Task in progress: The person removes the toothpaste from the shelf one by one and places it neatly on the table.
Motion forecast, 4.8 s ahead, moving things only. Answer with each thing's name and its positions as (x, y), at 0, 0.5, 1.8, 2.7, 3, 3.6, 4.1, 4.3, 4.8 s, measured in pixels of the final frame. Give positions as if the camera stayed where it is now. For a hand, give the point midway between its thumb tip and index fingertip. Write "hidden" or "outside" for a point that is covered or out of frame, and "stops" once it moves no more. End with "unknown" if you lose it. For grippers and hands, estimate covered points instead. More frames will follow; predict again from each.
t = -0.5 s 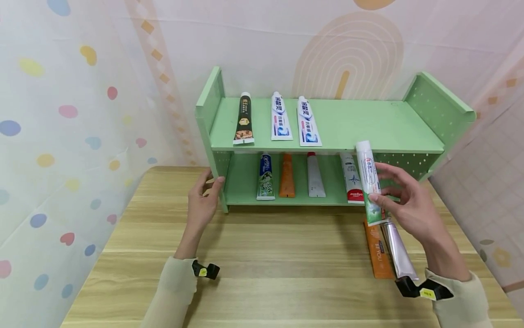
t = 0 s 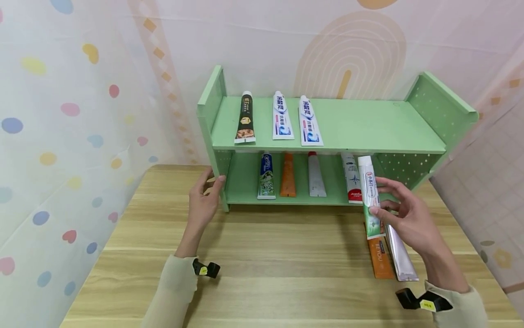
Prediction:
white and green toothpaste tube: (371, 198) (367, 211) (361, 244) (361, 250) stops
right hand: (358, 194) (354, 205) (347, 237) (345, 244) (346, 244) (350, 246) (354, 228) (355, 220) (353, 205)

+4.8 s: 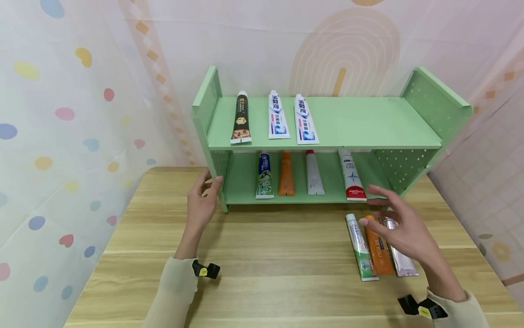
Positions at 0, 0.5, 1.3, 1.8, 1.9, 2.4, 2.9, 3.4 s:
right hand: (350, 203) (348, 193) (346, 175) (341, 153) (341, 149) (330, 125) (319, 112) (307, 108)

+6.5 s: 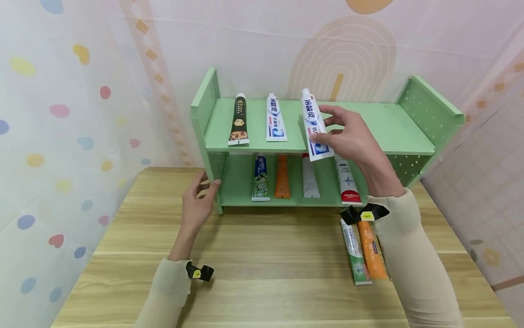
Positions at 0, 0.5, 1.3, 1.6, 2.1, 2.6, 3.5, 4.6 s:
white and blue toothpaste tube: hidden (323, 132) (333, 156) (336, 163) (338, 180) (342, 191) (337, 212) (338, 234)

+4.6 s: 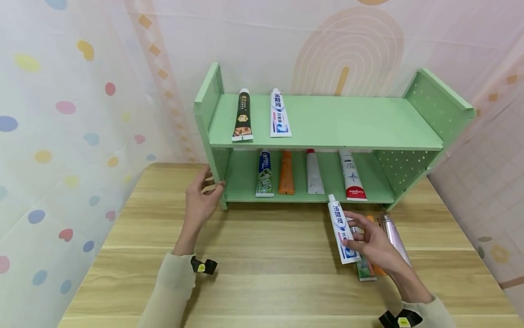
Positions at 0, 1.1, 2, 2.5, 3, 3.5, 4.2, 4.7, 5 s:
white and blue toothpaste tube: (342, 231) (338, 246) (339, 248) stops
right hand: (330, 226) (325, 242) (326, 244) (329, 246) (326, 235) (324, 217) (318, 195) (314, 179) (313, 167)

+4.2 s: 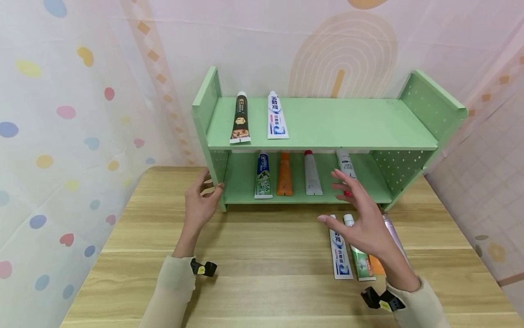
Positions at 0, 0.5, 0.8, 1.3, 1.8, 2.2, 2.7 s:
right hand: (315, 195) (311, 179) (309, 168) (304, 144) (297, 122) (285, 110) (277, 104)

